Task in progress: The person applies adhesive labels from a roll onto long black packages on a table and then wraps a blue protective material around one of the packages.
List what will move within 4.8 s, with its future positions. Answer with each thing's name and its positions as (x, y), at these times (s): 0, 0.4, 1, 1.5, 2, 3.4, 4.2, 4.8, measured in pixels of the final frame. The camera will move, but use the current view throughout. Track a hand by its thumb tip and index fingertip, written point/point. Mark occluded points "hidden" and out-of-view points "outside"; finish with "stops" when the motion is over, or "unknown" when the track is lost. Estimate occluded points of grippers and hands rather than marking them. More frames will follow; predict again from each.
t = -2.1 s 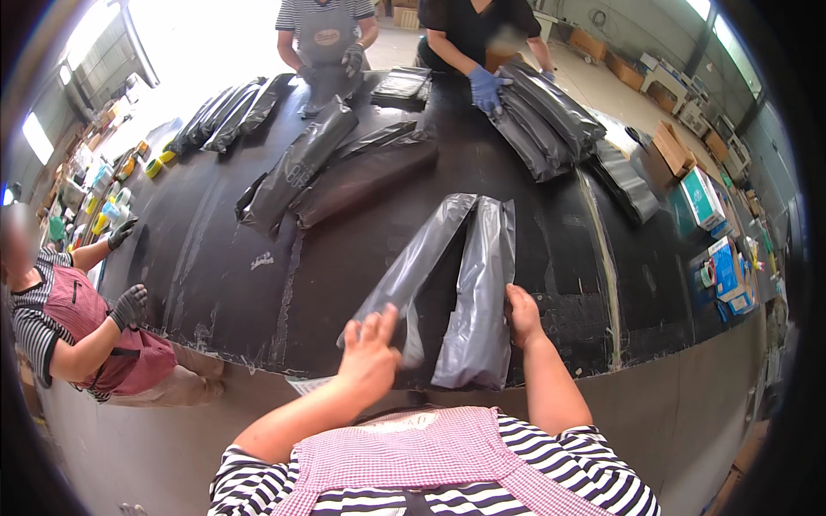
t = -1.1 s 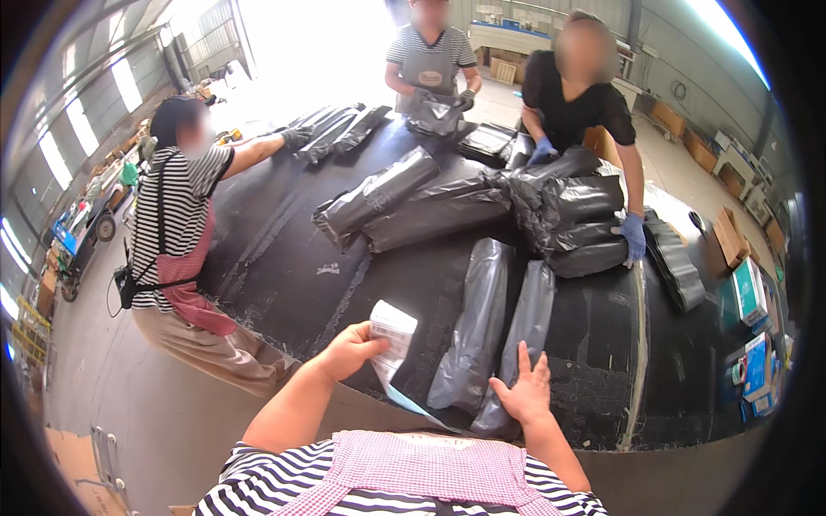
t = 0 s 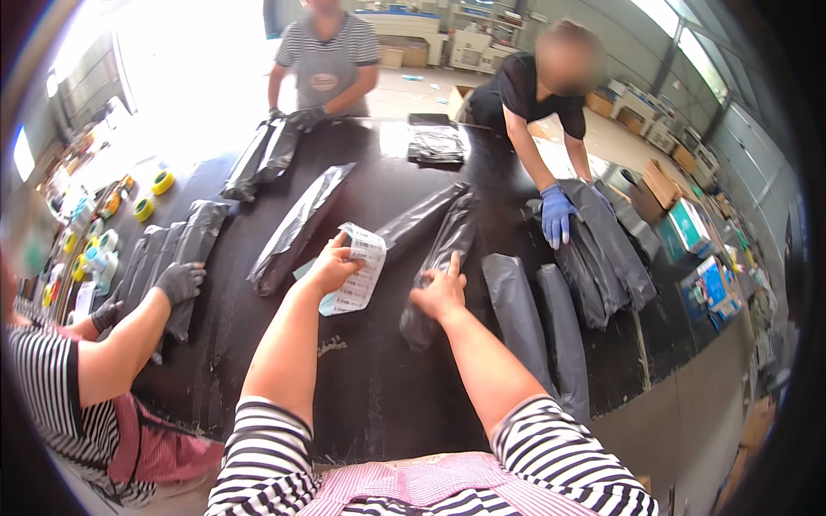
white barcode label strip: (357, 268) (358, 323) (285, 291) (359, 342) (384, 415) (565, 377) (557, 356) (601, 370)
long black package: (443, 262) (486, 333) (491, 345) stops
long black package: (410, 224) (414, 274) (426, 344) (450, 343) (453, 355) stops
long black package: (299, 226) (299, 226) (318, 208) (347, 283) (387, 326) (429, 362) stops
long black package: hidden hidden hidden hidden hidden (580, 334) (545, 330) (597, 326)
long black package: hidden hidden hidden hidden hidden (592, 317) (592, 317) (623, 317)
long black package: hidden hidden hidden hidden hidden (594, 303) (588, 311) (591, 322)
long black package: hidden hidden hidden hidden hidden hidden (620, 307) (648, 322)
long black package: hidden hidden hidden hidden hidden hidden (631, 292) (653, 314)
long black package: hidden hidden hidden hidden hidden (670, 295) (678, 298) (688, 306)
left hand: (365, 265)/(365, 260) (393, 362)/(391, 352) (282, 260)/(279, 252) (349, 373)/(345, 370) (381, 430)/(384, 418) (569, 364)/(563, 357) (554, 317)/(550, 309) (605, 338)/(598, 319)
right hand: (420, 297)/(430, 276) (480, 388)/(479, 372) (407, 376)/(425, 323) (441, 388)/(440, 343) (452, 374)/(461, 339) (640, 326)/(636, 304) (676, 320)/(685, 301) (652, 342)/(660, 311)

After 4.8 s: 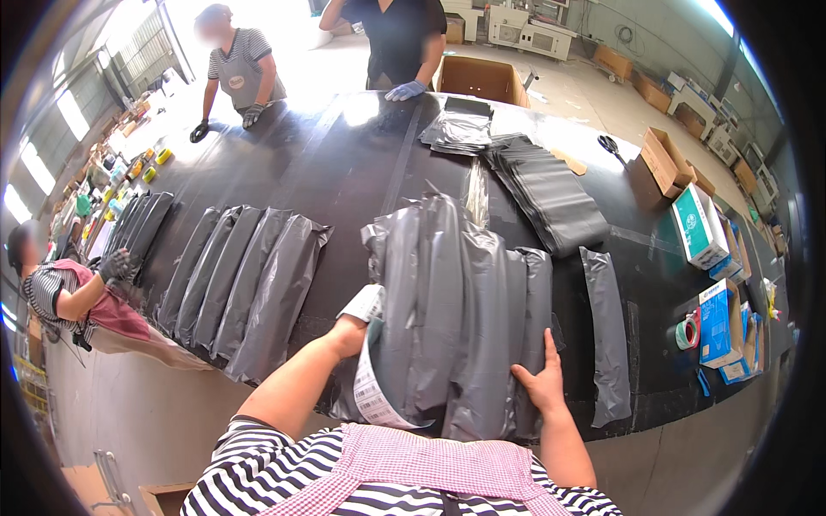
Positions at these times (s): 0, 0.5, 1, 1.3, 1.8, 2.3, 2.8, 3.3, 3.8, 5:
white barcode label strip: (366, 361) (452, 316) (432, 355) (373, 344) (364, 358) (333, 324) (383, 353) (372, 351) (418, 370) (503, 392)
long black package: (374, 303) (371, 301) (367, 298) (365, 297) (329, 289) (319, 294) stops
long black package: (401, 303) (486, 310) (487, 293) (413, 300) (387, 300) (386, 332) (367, 291) (368, 301) stops
long black package: (439, 310) (512, 299) (512, 299) (512, 299) (512, 299) (512, 299) (493, 311) (418, 310) stops
long black package: hidden hidden hidden hidden hidden hidden (518, 298) (491, 304) (469, 306) (477, 312)
long black package: hidden hidden hidden hidden hidden hidden hidden (513, 323) (513, 323) (550, 323)
long black package: (483, 333) (563, 349) stops
long black package: (533, 329) (603, 341) stops
long black package: (607, 335) (607, 335) (607, 335) (607, 335) (607, 335) (607, 335) (607, 335) (607, 335) (607, 335) (640, 337)
left hand: (391, 325)/(393, 298) (453, 315)/(446, 288) (429, 329)/(440, 333) (372, 329)/(377, 328) (357, 343)/(360, 328) (340, 319)/(353, 307) (388, 338)/(390, 329) (375, 324)/(385, 323) (421, 360)/(434, 347) (512, 381)/(528, 374)
right hand: (516, 370)/(552, 329) (494, 342)/(520, 302) (466, 330)/(506, 294) (398, 333)/(446, 304) (385, 334)/(415, 292) (507, 343)/(547, 311) (466, 344)/(506, 298) (473, 332)/(510, 307) (450, 366)/(477, 331) (629, 389)/(652, 353)

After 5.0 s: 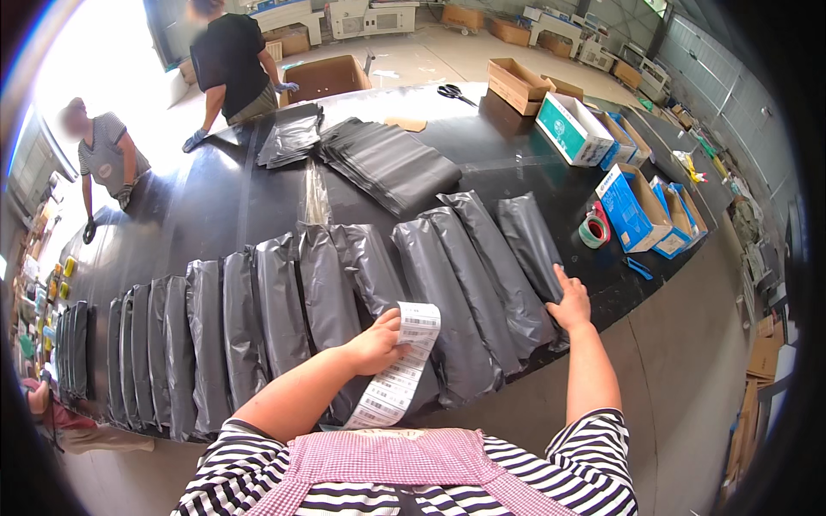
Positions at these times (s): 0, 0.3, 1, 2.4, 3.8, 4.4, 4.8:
white barcode label strip: (401, 364) (403, 368) (367, 346) (155, 408) (87, 443) (77, 397) (70, 398)
long black package: (374, 284) (382, 306) (382, 306) hidden hidden hidden hidden
left hand: (406, 351)/(419, 338) (407, 358)/(419, 346) (368, 331)/(375, 318) (153, 421)/(161, 414) (84, 444)/(85, 441) (81, 409)/(84, 406) (69, 402)/(69, 400)
right hand: (550, 308)/(556, 265) (529, 286)/(534, 256) (464, 399)/(473, 353) (303, 397)/(287, 375) (101, 448)/(97, 443) (71, 410)/(69, 406) (58, 377)/(60, 375)

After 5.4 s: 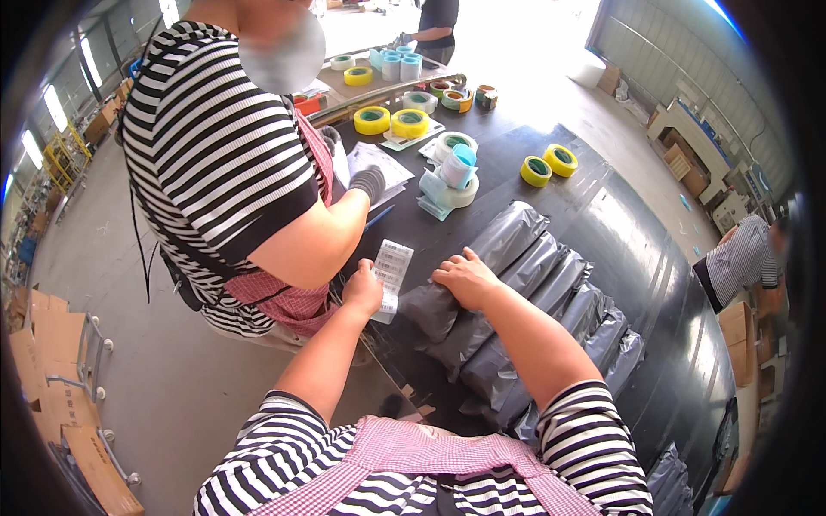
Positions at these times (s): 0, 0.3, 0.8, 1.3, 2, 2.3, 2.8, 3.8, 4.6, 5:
white barcode label strip: (390, 275) (409, 306) (418, 299) (418, 299) (418, 299) (418, 299) (418, 299) (418, 299) (414, 304) (452, 355)
roll of blue-backed shipping labels: (457, 165) (457, 165) (457, 165) (460, 168) (498, 171) (545, 350) (505, 283) (502, 298) (424, 256) (469, 304)
long black package: (478, 264) (464, 254) (466, 254) (480, 243) (480, 243) (480, 243) (480, 243) (491, 281) (480, 289) (517, 336)
long black package: (497, 299) (497, 299) (497, 299) (497, 299) (497, 299) (497, 299) (497, 299) (509, 332) (517, 320) (558, 365)
long black package: (523, 316) (523, 316) (523, 316) (523, 316) (523, 316) (523, 316) (523, 316) (538, 345) (547, 335) (580, 376)
long black package: (558, 342) (558, 342) (558, 342) (558, 342) (558, 342) (558, 342) (558, 342) (560, 369) (574, 363) (600, 401)
long black package: (587, 361) (587, 361) (587, 361) (587, 361) (587, 361) (587, 361) (587, 361) (584, 390) (602, 373) (625, 414)
long black package: (617, 369) (617, 369) (617, 369) (617, 369) (617, 369) (617, 369) (617, 369) (604, 402) (621, 389) (639, 429)
left hand: (380, 281)/(370, 267) (403, 286)/(395, 271) (393, 312)/(390, 284) (451, 179)/(453, 140) (498, 183)/(490, 164) (545, 328)/(547, 319) (495, 295)/(501, 280) (480, 309)/(480, 291) (419, 280)/(412, 265) (459, 317)/(459, 309)
right hand: (454, 290)/(437, 279) (460, 266)/(439, 235) (450, 279)/(433, 242) (499, 353)/(505, 310) (544, 357)/(554, 332) (538, 379)/(568, 345) (573, 415)/(606, 403) (580, 423)/(618, 399) (446, 301)/(456, 298) (489, 354)/(496, 351)

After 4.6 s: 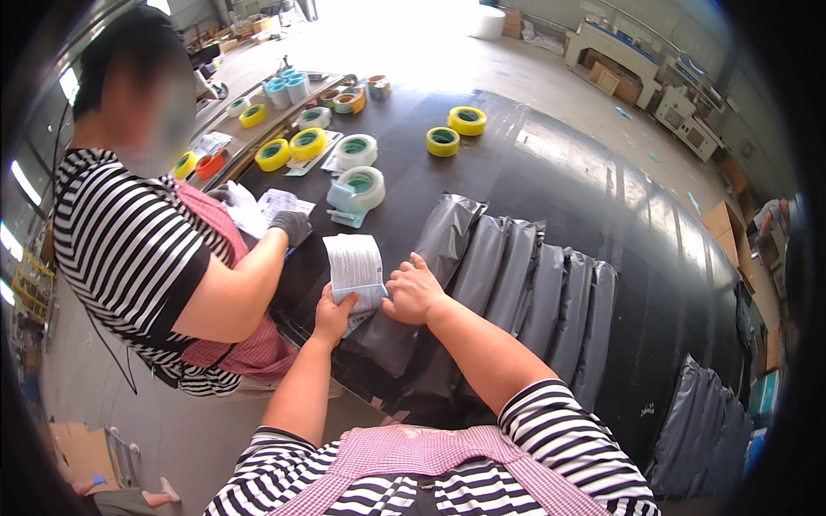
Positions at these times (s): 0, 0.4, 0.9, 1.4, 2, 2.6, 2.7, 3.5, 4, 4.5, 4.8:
white barcode label strip: (357, 317) (413, 353) (482, 382) (460, 357) (465, 364) (481, 372) (496, 368) (488, 358) stops
roll of blue-backed shipping labels: (355, 267) (417, 297) (487, 327) (465, 321) (479, 333) (458, 337) (465, 345) (535, 399) (533, 418) (508, 439) (506, 431)
long black package: (422, 277) (477, 310) (550, 346) (535, 360) (535, 360) (549, 358) (539, 355) (559, 363) stops
long black package: (465, 297) (526, 327) (603, 369) (592, 388) stops
long black package: (503, 299) (558, 328) (625, 377) (616, 393) stops
long black package: (539, 320) (583, 348) (645, 393) (638, 410) stops
long black package: (568, 322) (611, 355) (664, 404) (656, 418) stops
long black package: (595, 333) (632, 366) (677, 411) (671, 420) stops
white shipping label: hidden hidden hidden hidden hidden hidden hidden hidden (547, 424) (638, 366) (629, 368)
left hand: (358, 292)/(348, 279) (407, 313)/(406, 305) (475, 337)/(476, 327) (456, 325)/(456, 321) (464, 333)/(467, 326) (442, 346)/(449, 334) (448, 349)/(459, 337) (522, 400)/(524, 388) (526, 424)/(526, 408) (483, 437)/(492, 426) (473, 425)/(482, 419)
right hand: (388, 303)/(399, 295) (447, 340)/(455, 334) (538, 382)/(540, 376) (572, 391)/(606, 359) (563, 394)/(582, 362) (550, 398)/(528, 381) (543, 390)/(518, 371) (529, 433)/(547, 413) (542, 424)/(553, 412) (653, 365)/(639, 368) (607, 378)/(614, 368)

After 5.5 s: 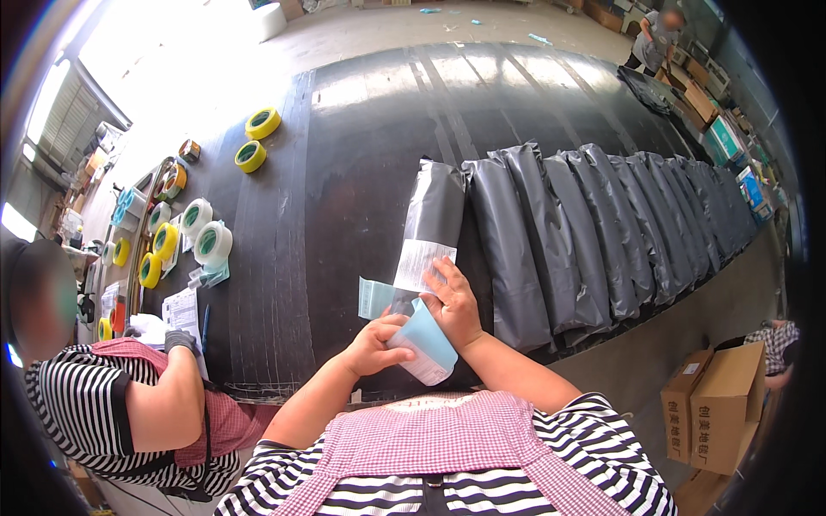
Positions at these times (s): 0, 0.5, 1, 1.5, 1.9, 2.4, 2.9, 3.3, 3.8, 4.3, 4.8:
roll of blue-backed shipping labels: (423, 343) (428, 345) (435, 318) (471, 316) (472, 307) (456, 314) (425, 312) (451, 260) (513, 279) (536, 276) (500, 253)
white shipping label: hidden hidden hidden hidden (469, 295) (540, 157) (492, 249) (495, 239) (520, 236) (520, 236) hidden
white shipping label: hidden hidden hidden hidden hidden hidden hidden hidden hidden (536, 270) (582, 147)
left hand: (414, 359)/(414, 347) (417, 358)/(417, 348) (421, 304)/(427, 301) (453, 325)/(460, 310) (465, 324)/(465, 311) (442, 342)/(441, 327) (415, 348)/(413, 332) (450, 318)/(451, 304) (491, 274)/(502, 268) (536, 300)/(536, 291) (510, 281)/(504, 270)
right hand: (422, 295)/(426, 273) (401, 289)/(399, 273) (506, 308)/(496, 289) (475, 335)/(485, 293) (494, 325)/(490, 302) (565, 179)/(551, 173) (514, 284)/(508, 263) (497, 295)/(485, 274) (542, 299)/(533, 279) (564, 274)/(552, 260) (606, 144)/(587, 144)

